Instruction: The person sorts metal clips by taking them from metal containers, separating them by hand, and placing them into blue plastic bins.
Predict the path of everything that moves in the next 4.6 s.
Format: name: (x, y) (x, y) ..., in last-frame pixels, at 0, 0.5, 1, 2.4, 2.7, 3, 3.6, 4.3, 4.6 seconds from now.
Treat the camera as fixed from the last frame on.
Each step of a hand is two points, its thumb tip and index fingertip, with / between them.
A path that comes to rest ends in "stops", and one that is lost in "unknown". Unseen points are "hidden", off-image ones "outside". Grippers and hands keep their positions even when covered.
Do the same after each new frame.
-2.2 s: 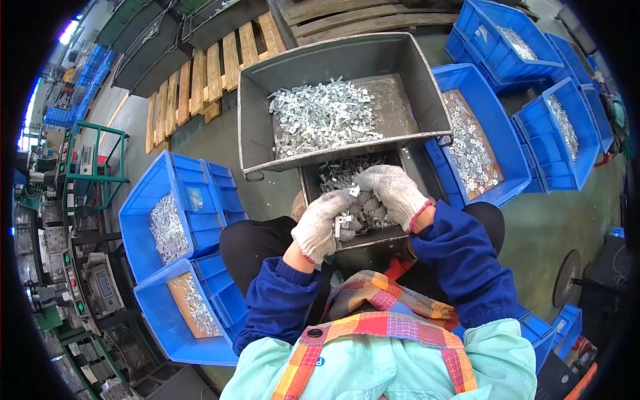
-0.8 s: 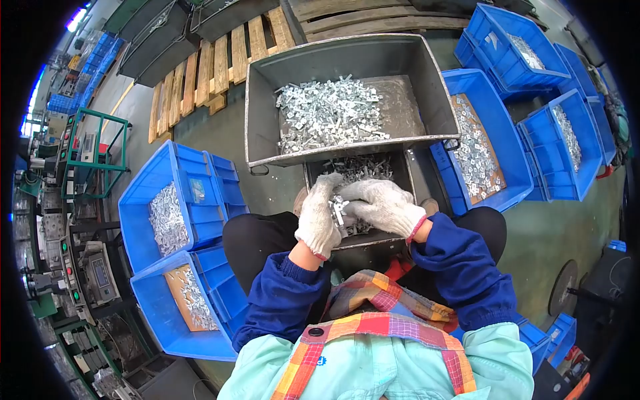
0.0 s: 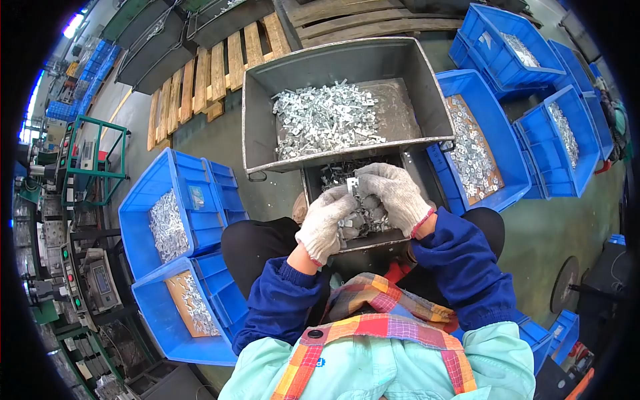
handful of metal clips: (345, 224) (346, 224) (344, 222) (338, 213) (342, 212) (344, 217) (341, 213) (343, 217) (276, 204)
silver metal clip: hidden hidden hidden hidden (344, 192) (352, 181) (352, 185) (350, 186) hidden
left hand: (354, 196)/(361, 190) (351, 196)/(357, 194) (346, 193)/(348, 192) (326, 180)/(347, 186) (331, 181)/(351, 183) (344, 187)/(354, 181) (337, 185)/(352, 186) (349, 193)/(356, 190) (250, 185)/(263, 178)
right hand: (363, 180)/(356, 180) (360, 186)/(355, 188) (363, 180)/(359, 179) (352, 198)/(346, 194) (354, 189)/(350, 179) (366, 174)/(359, 176) (365, 176)/(357, 178) (361, 178)/(356, 181) (362, 173)/(356, 171)

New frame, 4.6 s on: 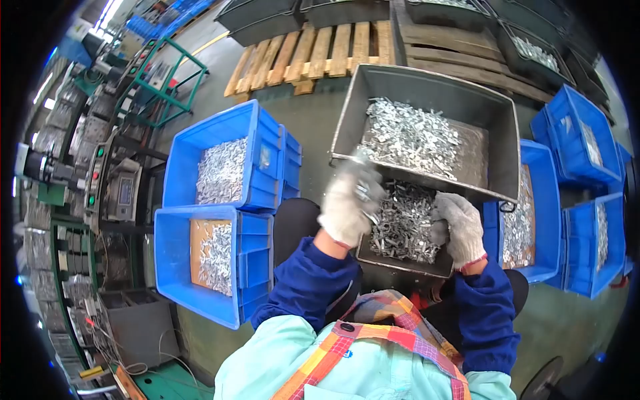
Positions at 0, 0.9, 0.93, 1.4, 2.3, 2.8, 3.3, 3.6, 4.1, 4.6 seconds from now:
handful of metal clips: (364, 195) (406, 230) (406, 230) (407, 236) (406, 230) (405, 234) (287, 178) (352, 198) (398, 212) (395, 216)
silver metal clip: hidden hidden hidden (424, 208) (415, 198) (415, 202) hidden hidden hidden hidden
left hand: (349, 168)/(361, 168) (415, 202)/(418, 201) (415, 201)/(419, 202) (423, 214)/(423, 222) (422, 207)/(421, 211) (422, 212)/(419, 215) (260, 146)/(270, 162) (333, 159)/(341, 163) (389, 176)/(394, 172) (386, 182)/(399, 187)
right hand: (443, 200)/(436, 197) (422, 218)/(415, 219) (423, 218)/(416, 219) (434, 209)/(428, 207) (439, 209)/(434, 203) (435, 210)/(428, 206) (433, 206)/(426, 206) (422, 211)/(416, 209) (410, 228)/(407, 232) (425, 217)/(421, 218)

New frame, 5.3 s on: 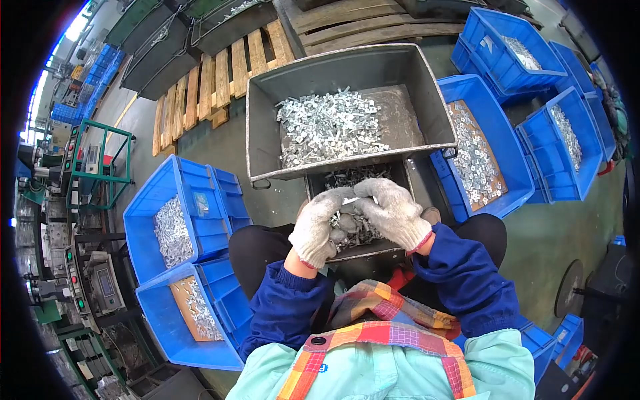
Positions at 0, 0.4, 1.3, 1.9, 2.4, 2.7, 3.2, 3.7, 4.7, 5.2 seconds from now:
handful of metal clips: (335, 220) (336, 223) (325, 215) (325, 210) (333, 220) (336, 223) (343, 215) (349, 207) (350, 204) (354, 203)
left hand: (337, 192)/(349, 192) (342, 196)/(349, 189) (307, 184)/(323, 181) (309, 182)/(315, 183) (334, 187)/(343, 196) (341, 192)/(348, 204) (346, 193)/(351, 198) (339, 185)/(353, 183) (339, 193)/(336, 176) (339, 193)/(342, 177)
right hand: (362, 202)/(359, 189) (362, 193)/(354, 190) (394, 168)/(372, 164) (342, 225)/(343, 229) (356, 210)/(355, 219) (355, 211)/(354, 210) (360, 205)/(358, 203) (450, 147)/(446, 148) (368, 205)/(360, 194) (368, 203)/(361, 203)

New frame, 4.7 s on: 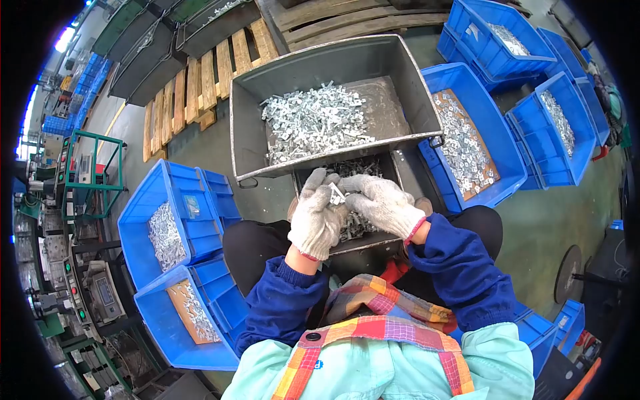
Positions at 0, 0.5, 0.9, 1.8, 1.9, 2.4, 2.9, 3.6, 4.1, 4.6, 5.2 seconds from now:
silver metal clip: hidden hidden hidden hidden hidden hidden hidden (312, 200) (328, 198) (332, 199) (334, 209)
left hand: (323, 188)/(320, 171) (322, 187)/(325, 171) (338, 191)/(340, 181) (338, 190)/(345, 183) (339, 190)/(346, 183) (334, 188)/(340, 186) (237, 192)/(247, 186) (288, 189)/(302, 183) (321, 199)/(320, 181) (330, 205)/(323, 178) (327, 198)/(340, 196)
right hand: (352, 198)/(343, 187) (352, 196)/(345, 197) (351, 195)/(349, 188) (357, 189)/(351, 195) (358, 188)/(352, 194) (361, 188)/(356, 189) (344, 195)/(339, 193) (335, 195)/(331, 181) (336, 199)/(333, 179) (339, 198)/(335, 183) (344, 200)/(337, 198)

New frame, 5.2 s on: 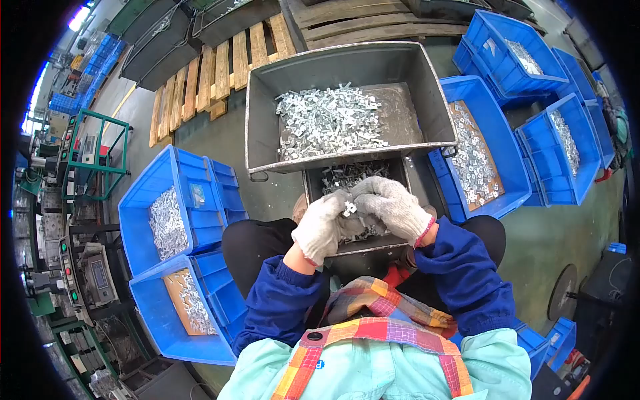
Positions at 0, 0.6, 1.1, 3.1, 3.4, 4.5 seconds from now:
silver metal clip: (349, 209) (357, 198) (355, 196) hidden hidden hidden
left hand: (343, 198)/(355, 197) (346, 199)/(352, 195) (343, 198)/(353, 192) (181, 306)/(167, 319) (220, 177)/(184, 148) (316, 102)/(290, 87)
right hand: (360, 201)/(353, 199) (364, 188)/(360, 190) (367, 187)/(360, 189) (395, 153)/(385, 154) (384, 168)/(375, 172) (368, 175)/(361, 177)

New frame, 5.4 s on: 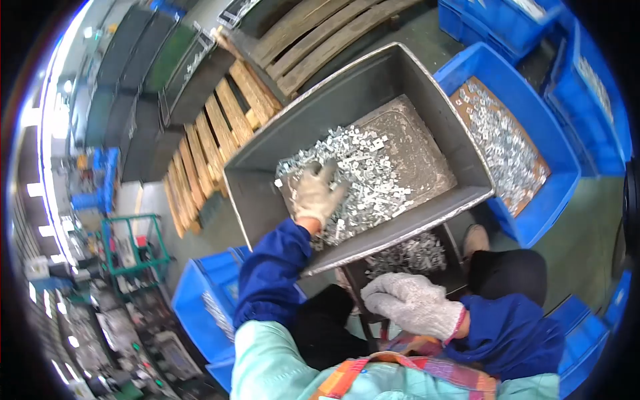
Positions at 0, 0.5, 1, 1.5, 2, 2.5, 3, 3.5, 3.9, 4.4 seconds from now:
handful of metal clips: hidden hidden hidden hidden hidden (323, 167) (278, 173) (274, 204) (346, 338) (396, 350)
left hand: (347, 186)/(332, 163) (338, 182)/(334, 176) (334, 229)/(314, 191) (338, 192)/(315, 165) (346, 195)/(337, 175) (336, 170)/(327, 160) (255, 154)/(264, 156) (240, 202)/(254, 186) (312, 320)/(338, 312) (376, 327)/(405, 328)

